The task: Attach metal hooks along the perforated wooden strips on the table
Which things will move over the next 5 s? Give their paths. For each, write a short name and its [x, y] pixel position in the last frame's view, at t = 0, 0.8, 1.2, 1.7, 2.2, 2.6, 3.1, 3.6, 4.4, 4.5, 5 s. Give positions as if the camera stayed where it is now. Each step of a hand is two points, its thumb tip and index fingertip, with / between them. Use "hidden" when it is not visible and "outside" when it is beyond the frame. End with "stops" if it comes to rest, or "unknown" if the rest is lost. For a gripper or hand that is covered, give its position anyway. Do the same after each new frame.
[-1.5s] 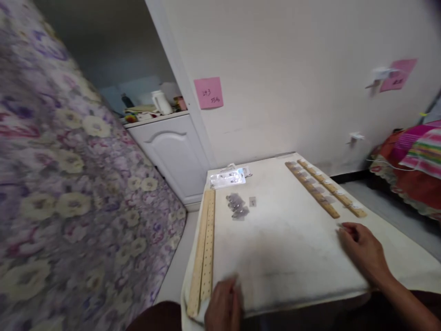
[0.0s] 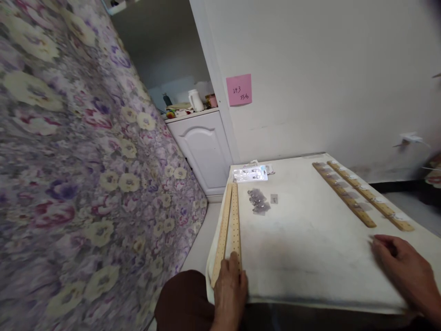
perforated wooden strip: [236, 231] [242, 228] [245, 229] [273, 244] [267, 237] [261, 235] stops
metal hook with clear square pad: hidden hidden hidden hidden [259, 209] [257, 206] [257, 207] [256, 219] [253, 222] [251, 218] [243, 213]
left hand: [239, 273]/[236, 254] [230, 224]/[233, 221] [231, 226]/[234, 222] [233, 223]/[237, 220] [242, 216]/[244, 206] [243, 215]/[245, 207] [242, 215]/[245, 207] [242, 218]/[244, 209] [237, 222]/[240, 222] [236, 221]/[239, 222] [234, 222]/[239, 218]
right hand: [376, 241]/[376, 240] [241, 241]/[246, 222] [250, 242]/[247, 224] [305, 286]/[287, 257] [291, 246]/[284, 242] [266, 208]/[260, 200] [266, 211]/[259, 201] [259, 224]/[252, 215] [259, 219]/[257, 216] [255, 213]/[254, 212] [249, 206]/[245, 206]

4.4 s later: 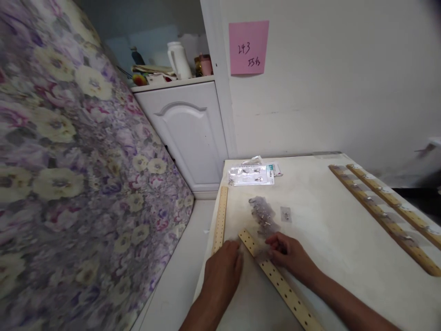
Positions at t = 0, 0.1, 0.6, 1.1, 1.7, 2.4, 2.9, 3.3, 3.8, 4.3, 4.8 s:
metal hook with clear square pad: [261, 255] [259, 248] [245, 237] [245, 235] [246, 235] [246, 235] [246, 236] [245, 236] [245, 235] stops
left hand: [237, 256]/[241, 254] [236, 255]/[240, 254] [233, 255]/[239, 245] [233, 255]/[242, 242] [241, 267]/[248, 246] [239, 264]/[246, 245] [243, 262]/[248, 246] [246, 260]/[249, 245] [247, 257]/[251, 245] [245, 266]/[249, 251] [245, 268]/[248, 260]
right hand: [270, 251]/[267, 246] [266, 243]/[263, 239] [255, 229]/[249, 226] [256, 230]/[250, 226] [256, 230]/[249, 227] [256, 231]/[250, 227] [255, 230]/[249, 226] [253, 243]/[247, 245] [253, 245]/[248, 246] [299, 304]/[294, 286] outside/[292, 307]

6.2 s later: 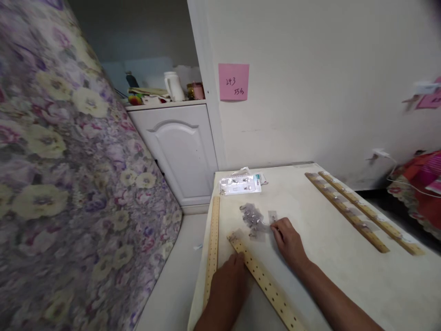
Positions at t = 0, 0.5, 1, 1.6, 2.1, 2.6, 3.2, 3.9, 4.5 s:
metal hook with clear square pad: [263, 230] [254, 245] [251, 253] [246, 256] stops
left hand: [241, 271]/[245, 257] [249, 259]/[245, 249] [255, 268]/[248, 252] [248, 272]/[243, 254] [244, 293]/[248, 268] stops
right hand: [275, 228]/[272, 231] [265, 254]/[260, 254] [263, 258]/[259, 256] [254, 251]/[252, 248] [252, 250]/[249, 245] [252, 250]/[249, 246] [251, 251]/[249, 247] [252, 251]/[250, 247] [261, 256]/[251, 251]

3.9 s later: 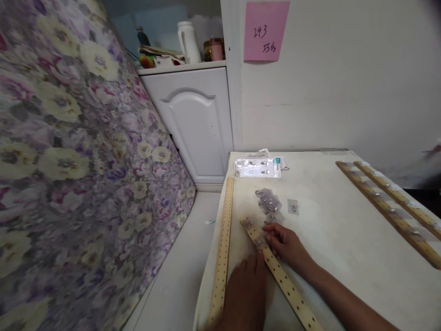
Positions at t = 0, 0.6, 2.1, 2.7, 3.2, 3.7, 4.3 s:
metal hook with clear square pad: [272, 219] [272, 219] [274, 221] [280, 227] [279, 259] [278, 264] [277, 263]
right hand: [267, 237]/[264, 232] [277, 245]/[266, 238] [284, 229]/[286, 228] [288, 223]/[286, 220] [282, 257]/[281, 252] stops

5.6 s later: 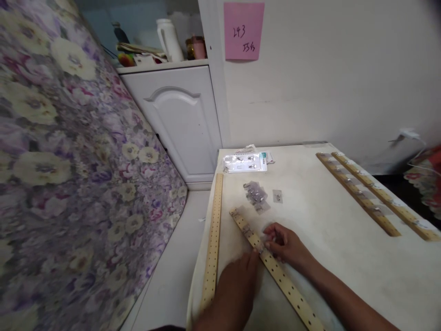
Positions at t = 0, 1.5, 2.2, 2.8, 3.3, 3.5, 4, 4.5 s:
perforated wooden strip: [268, 260] [256, 244] [262, 248] stops
metal hook with clear square pad: [262, 245] [248, 220] stops
metal hook with clear square pad: [278, 196] [278, 196] [278, 196] [275, 194] [278, 207] [264, 228] [257, 243] [256, 243]
left hand: [252, 276]/[259, 253] [244, 275]/[250, 273] [243, 273]/[250, 269] [242, 270]/[250, 266] [252, 257]/[256, 258] [253, 255]/[256, 251] [259, 252]/[257, 245] [254, 241]/[254, 241]
right hand: [266, 244]/[265, 235] [264, 254]/[265, 247] [283, 201]/[282, 204] [280, 192]/[279, 192] [284, 202]/[286, 205] [269, 222]/[273, 224] [260, 238]/[263, 239] [261, 235]/[263, 237]

